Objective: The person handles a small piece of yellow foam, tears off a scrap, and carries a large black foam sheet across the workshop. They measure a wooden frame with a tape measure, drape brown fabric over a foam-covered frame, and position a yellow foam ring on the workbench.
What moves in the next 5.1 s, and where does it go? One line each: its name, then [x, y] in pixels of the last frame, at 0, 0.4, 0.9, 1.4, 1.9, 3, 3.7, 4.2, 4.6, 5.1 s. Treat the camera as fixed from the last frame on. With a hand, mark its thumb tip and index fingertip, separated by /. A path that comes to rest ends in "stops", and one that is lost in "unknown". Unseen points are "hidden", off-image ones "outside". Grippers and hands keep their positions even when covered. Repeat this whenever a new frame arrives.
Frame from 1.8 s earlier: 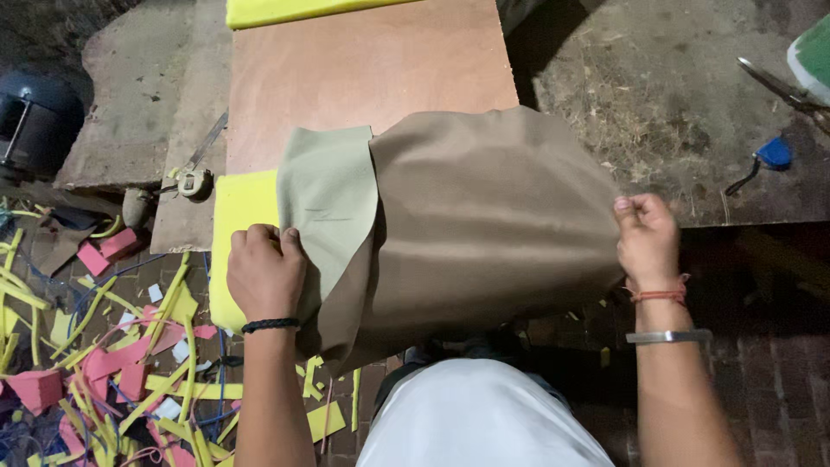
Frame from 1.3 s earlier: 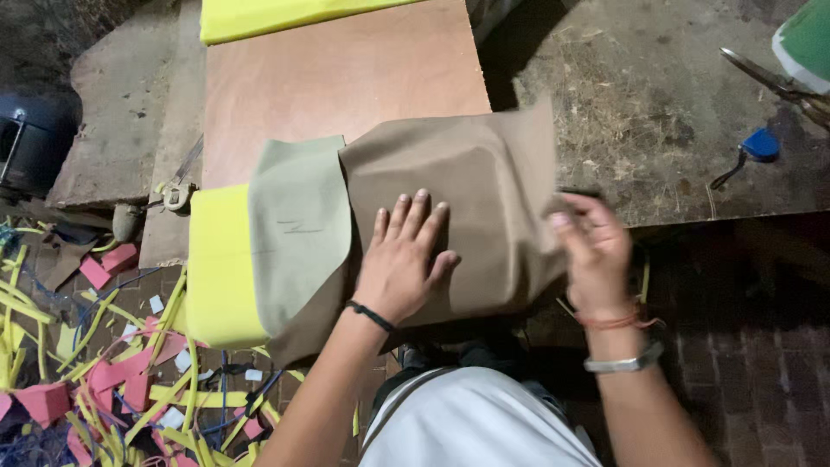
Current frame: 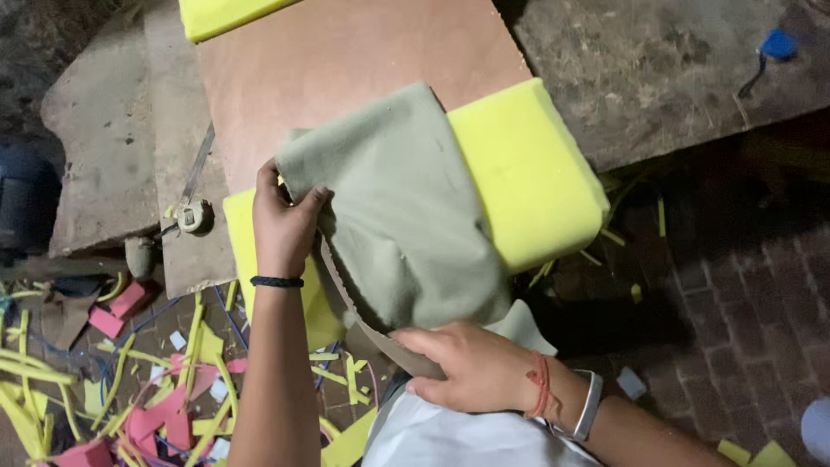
brown fabric with grey-green backing: [396, 227] [414, 241] [415, 231] [417, 226] [416, 221] [444, 223] [446, 257] [400, 124] [381, 59] [408, 121]
left hand: [321, 192]/[292, 163] [340, 191]/[307, 160] [352, 187]/[313, 151] [378, 183]/[331, 156] [377, 177]/[332, 153] [350, 376]/[346, 368] [75, 368]/[88, 330] [106, 125]/[93, 97] outside [50, 208]/[38, 194]
right hand: [415, 391]/[394, 340] [470, 232]/[495, 219] [485, 199]/[498, 202] [496, 194]/[510, 197] [463, 347]/[473, 319] [599, 284]/[605, 272] [799, 97]/[741, 66] outside outside outside

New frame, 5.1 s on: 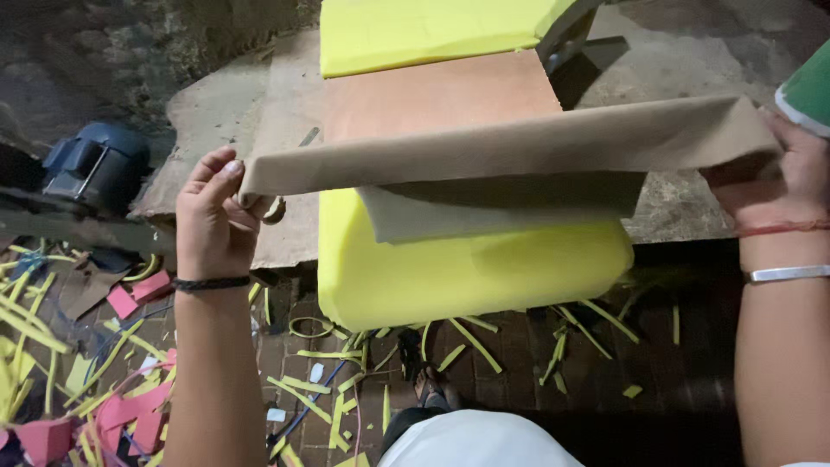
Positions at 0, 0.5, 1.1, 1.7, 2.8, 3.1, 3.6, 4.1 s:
brown fabric with grey-green backing: [499, 162] [535, 272] [491, 279] [488, 238] [482, 246] [483, 238] [485, 256] [484, 262]
left hand: [234, 162]/[230, 152] [201, 397]/[202, 374] outside [452, 243]/[416, 225] [333, 271]/[334, 268] [354, 236]/[359, 232] [445, 214]/[442, 212] [448, 214]/[446, 212]
right hand: [772, 115]/[744, 94] outside/[805, 214] [660, 376]/[657, 380] [524, 247]/[527, 223] [547, 234]/[534, 229] [507, 219]/[516, 217] [464, 204]/[472, 204] [472, 202]/[474, 206]

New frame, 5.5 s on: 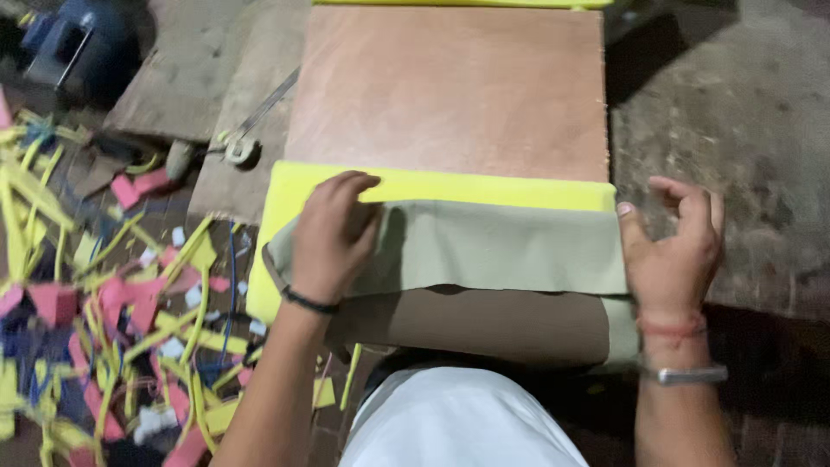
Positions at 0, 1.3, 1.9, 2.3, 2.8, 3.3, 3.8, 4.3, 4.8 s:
brown fabric with grey-green backing: [467, 285] [407, 294] [412, 256] [432, 251] [454, 247] [425, 258] [437, 247] [442, 232] [423, 251]
left hand: [376, 213]/[369, 182] [338, 327]/[343, 294] [339, 312]/[335, 292] [406, 326]/[408, 306] [401, 326]/[410, 305] [345, 267]/[338, 271] [340, 252]/[335, 254] [340, 250]/[344, 229] [338, 259]/[340, 237]
right hand: [620, 210]/[642, 195] [382, 248]/[378, 208] [383, 135]/[386, 110] [386, 153]/[370, 137] [433, 138]/[413, 122] [342, 218]/[329, 207] [353, 205]/[347, 198] [361, 155]/[360, 137] [400, 199]/[394, 157]

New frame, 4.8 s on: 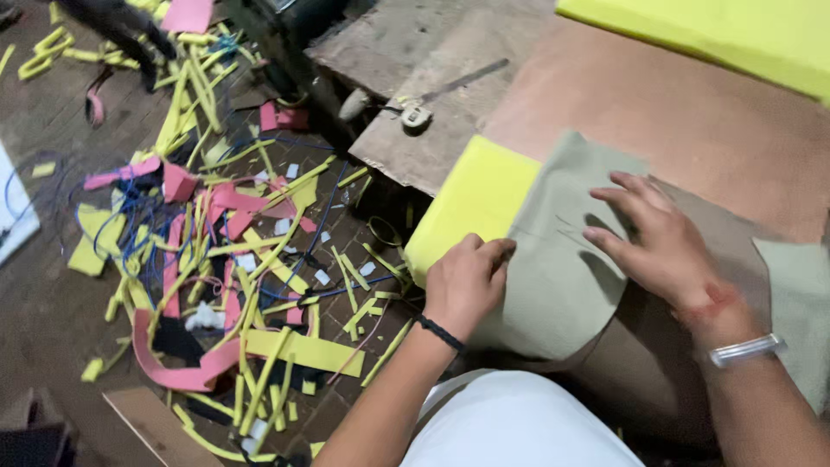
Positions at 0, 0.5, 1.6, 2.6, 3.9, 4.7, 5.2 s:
brown fabric with grey-green backing: [629, 298] [657, 311] stops
yellow foam ring: hidden hidden [64, 41] [64, 41] [685, 174] [739, 160] outside
left hand: [502, 266]/[510, 246] [577, 295]/[578, 238] [350, 223]/[352, 210] [527, 188]/[543, 159] [688, 203]/[680, 195] [761, 130]/[766, 121] [694, 69]/[696, 65]
right hand: [589, 236]/[598, 195] [655, 324]/[695, 276] [507, 221]/[505, 204] [643, 276]/[641, 258] [735, 277]/[756, 235] [774, 241]/[817, 203] outside

